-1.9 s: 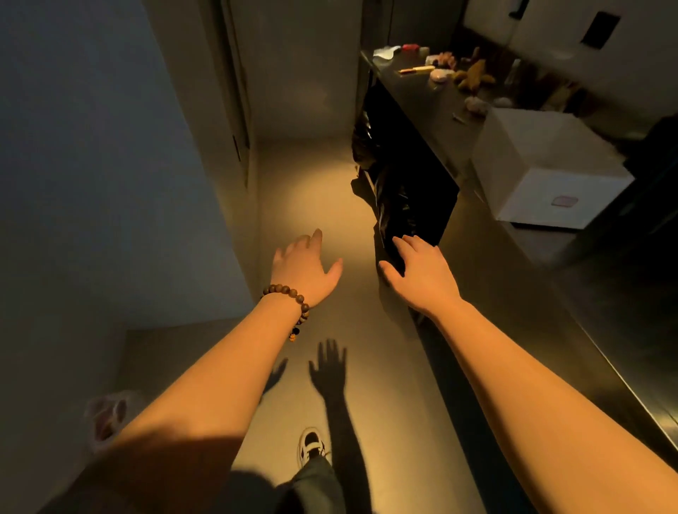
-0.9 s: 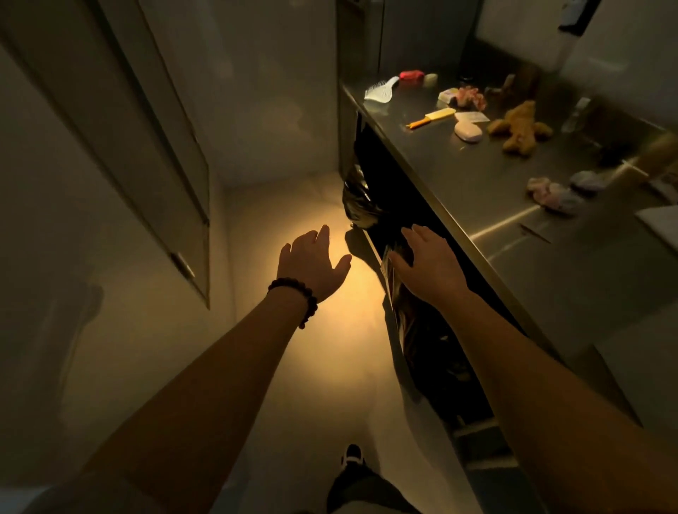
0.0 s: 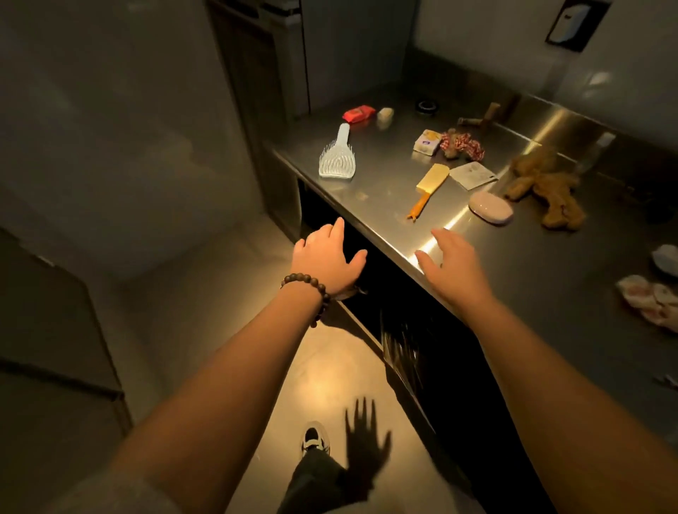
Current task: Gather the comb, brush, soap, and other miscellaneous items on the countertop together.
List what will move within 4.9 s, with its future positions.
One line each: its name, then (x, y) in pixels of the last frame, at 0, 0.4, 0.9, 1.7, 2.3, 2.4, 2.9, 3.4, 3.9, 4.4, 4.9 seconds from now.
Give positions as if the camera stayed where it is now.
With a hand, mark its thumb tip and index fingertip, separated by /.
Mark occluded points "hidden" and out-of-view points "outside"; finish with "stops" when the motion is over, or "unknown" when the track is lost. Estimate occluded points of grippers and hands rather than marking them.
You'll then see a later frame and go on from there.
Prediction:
light blue hairbrush: (338, 156) (338, 156) (338, 156) (338, 156) (338, 156) (338, 156) (338, 156) (344, 150) (426, 165) (551, 172) (580, 235)
yellow comb with orange handle: (428, 189) (428, 189) (428, 189) (429, 191) (483, 194) (484, 192) (510, 181) stops
pink oval soap: (490, 208) (490, 208) (490, 208) (489, 207) (531, 211) (530, 206) stops
small cartoon tissue pack: (428, 142) (428, 142) (428, 142) (428, 142) (428, 142) (428, 142) (428, 142) (426, 141) (491, 134) (622, 193) (661, 237)
left hand: (363, 247)/(340, 214) (400, 194)/(389, 165) (444, 175)/(441, 150) (414, 213)/(439, 174) (471, 216)/(492, 179) (474, 213)/(493, 178) (405, 153)/(398, 127) (362, 163)/(354, 152) (433, 174)/(434, 167) (562, 177)/(572, 171) (612, 232)/(632, 221)
right hand: (418, 251)/(432, 230) (451, 212)/(473, 195) (474, 199)/(498, 186) (452, 214)/(484, 190) (494, 218)/(521, 204) (495, 210)/(522, 200) (421, 150)/(438, 130) (415, 146)/(426, 131) (478, 142)/(497, 124) (600, 201)/(640, 192) (625, 247)/(671, 240)

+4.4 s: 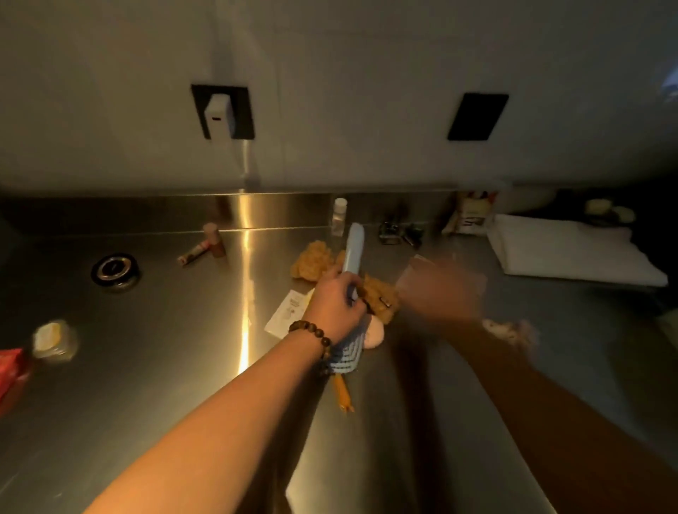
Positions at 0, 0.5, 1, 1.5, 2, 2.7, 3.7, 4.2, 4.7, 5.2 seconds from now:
light blue hairbrush: (350, 302) (406, 320) (393, 323) stops
small cartoon tissue pack: (413, 278) (455, 288) (451, 293) (447, 297) stops
red wipes packet: (10, 371) (10, 371) (10, 371) (10, 371) (21, 363) hidden hidden hidden hidden hidden
small clear case with yellow contents: (53, 340) (53, 340) (53, 340) (53, 340) (53, 340) (93, 331) (197, 312) (362, 273) (409, 243) (406, 251)
round black compact: (114, 270) (114, 270) (114, 270) (114, 270) (99, 271) (135, 297) (249, 316) (431, 288) (446, 241) (437, 252)
left hand: (362, 299)/(363, 284) (424, 302)/(423, 277) (390, 282)/(371, 243) (102, 338)/(63, 305) (49, 370)/(5, 324) (91, 343)/(84, 321) (196, 321)/(195, 299) (365, 284)/(357, 258) (412, 249)/(398, 234) (407, 260)/(395, 237)
right hand: (402, 291)/(416, 259) (439, 305)/(454, 275) (417, 284)/(432, 254) (159, 311)/(167, 274) (75, 294)/(78, 258) (115, 315)/(111, 295) (226, 332)/(226, 306) (414, 298)/(416, 266) (440, 246)/(441, 224) (429, 263)/(429, 237)

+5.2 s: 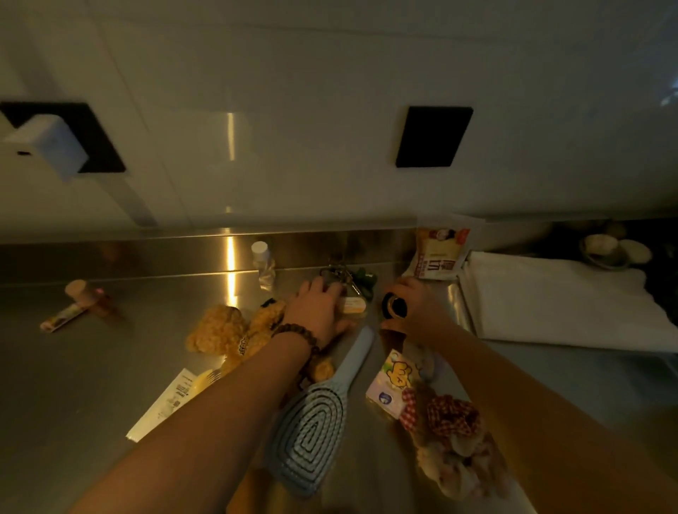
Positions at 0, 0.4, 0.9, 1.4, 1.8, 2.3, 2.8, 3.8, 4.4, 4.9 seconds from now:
red checkered scrunchie: (443, 414) (443, 414) (443, 414) (443, 414) (443, 414) (443, 414) (443, 414) (435, 409) (350, 370) (365, 350)
pink lip balm tube: (64, 316) (64, 316) (68, 308) (87, 294) (136, 275) (421, 298) (447, 310) (448, 316) stops
brownish pink lip gloss tube: (85, 296) (85, 296) (84, 298) (100, 287) (187, 285) (483, 312) (469, 320) stops
cream floral scrunchie: (461, 466) (461, 466) (461, 466) (461, 466) (461, 466) (461, 466) (461, 466) (491, 470) (391, 417) (382, 454)
thin pink hair clip: outside outside outside outside outside outside outside outside (413, 453) (425, 437)
left hand: (354, 319)/(341, 286) (221, 327)/(199, 286) (68, 326)/(38, 293) (81, 299)/(79, 296) (150, 305)/(119, 288) (428, 324)/(421, 305) (446, 325)/(449, 312) outside/(488, 445) (386, 456)/(382, 397) outside/(161, 428)
right hand: (380, 324)/(386, 286) (268, 327)/(273, 280) (56, 329)/(91, 278) (79, 299)/(84, 289) (166, 301)/(170, 290) (470, 325)/(477, 319) (467, 331)/(467, 317) outside/(546, 485) (381, 449)/(413, 377) outside/(233, 432)

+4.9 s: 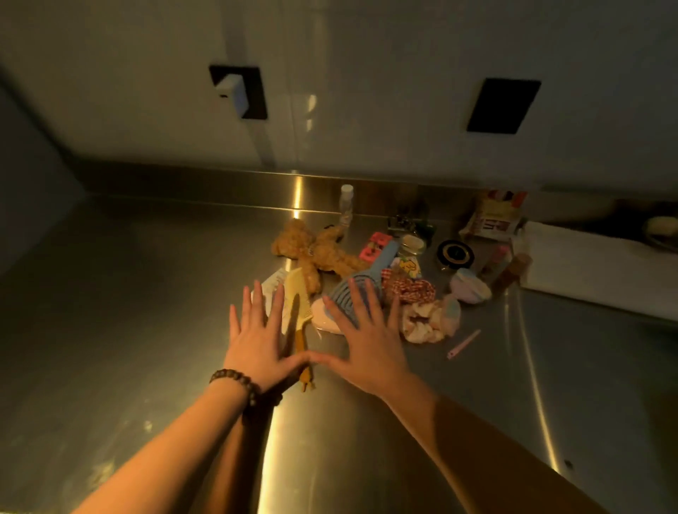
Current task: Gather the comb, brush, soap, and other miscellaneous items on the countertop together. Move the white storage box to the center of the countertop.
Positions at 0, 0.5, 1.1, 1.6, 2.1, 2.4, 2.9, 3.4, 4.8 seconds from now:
light blue hairbrush: (359, 288) (379, 269) (389, 268) stops
yellow comb with orange handle: (298, 318) (325, 302) (331, 265) stops
pink oval soap: (326, 316) (347, 301) (379, 302) (359, 287) (364, 291) stops
white paper receipt: (272, 288) (291, 277) (301, 272) stops
cream floral scrunchie: (429, 319) (429, 319) (423, 318) (408, 302) (424, 303) stops
pastel powder puff: (469, 285) (469, 285) (470, 285) (449, 266) stops
left hand: (319, 350)/(280, 285) (334, 337)/(314, 277) (407, 344)/(375, 275) (419, 315)/(377, 261) (410, 307)/(383, 261) (455, 337)/(433, 286) (657, 431)/(595, 351) outside outside
right hand: (312, 350)/(328, 290) (348, 313)/(345, 281) (424, 319)/(462, 277) (406, 287)/(434, 254) (426, 296)/(445, 267) (480, 339)/(499, 316) (656, 426)/(664, 397) outside outside

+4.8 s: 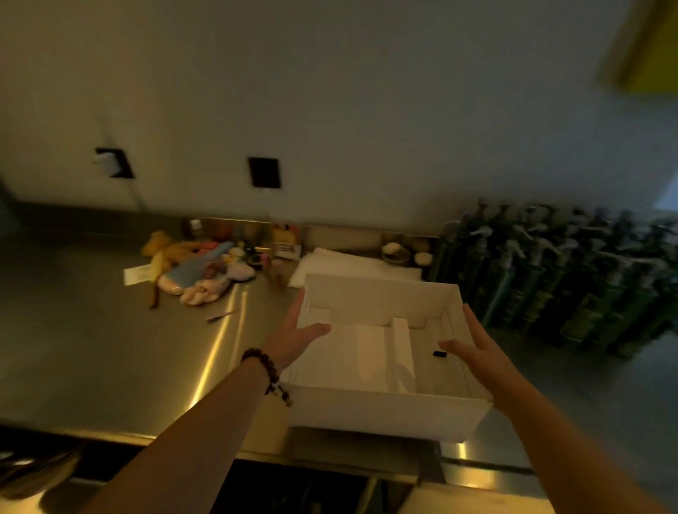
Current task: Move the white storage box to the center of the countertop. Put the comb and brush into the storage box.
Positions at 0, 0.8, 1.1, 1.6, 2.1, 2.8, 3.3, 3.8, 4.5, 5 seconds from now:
white storage box: (383, 355) (78, 307) (40, 297) (13, 283) outside stops
light blue hairbrush: (193, 268) (193, 268) (193, 268) (193, 268) (193, 268) (193, 268) (207, 280) (199, 253) (41, 173) outside
yellow comb with orange handle: (157, 276) (157, 276) (157, 276) (157, 276) (157, 276) (157, 276) (162, 265) (155, 263) (10, 189) outside
left hand: (331, 321)/(304, 283) outside outside outside outside (157, 253)/(157, 224) (173, 288)/(166, 260) (151, 274)/(149, 271) outside outside
right hand: (436, 340)/(460, 296) (83, 279)/(104, 245) (53, 261)/(75, 233) (39, 252)/(59, 226) (46, 239)/(78, 220) (188, 251)/(202, 234) (210, 257)/(209, 258) (212, 244)/(209, 242) (65, 199)/(69, 194) outside

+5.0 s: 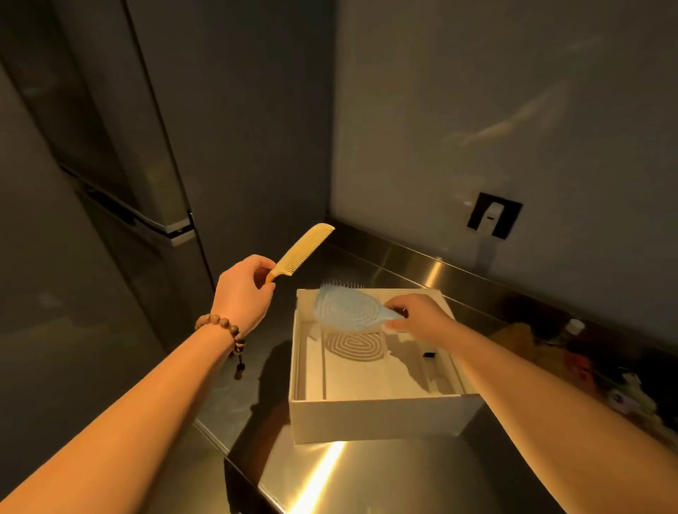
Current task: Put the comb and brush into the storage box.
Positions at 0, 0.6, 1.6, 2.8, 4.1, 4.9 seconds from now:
light blue hairbrush: (354, 309) (366, 397) (348, 342) (353, 341) stops
yellow comb with orange handle: (300, 252) (323, 259) (322, 254) (328, 264) (374, 259) (351, 323)
left hand: (273, 278)/(276, 263) (298, 276)/(302, 265) (299, 271)/(302, 259) (304, 281)/(308, 270) (369, 282)/(363, 259) (319, 318)/(312, 285)
right hand: (385, 323)/(379, 314) (356, 347)/(354, 330) (365, 341)/(349, 327) (356, 332)/(354, 319) (370, 257)/(382, 228) (354, 328)/(351, 321)

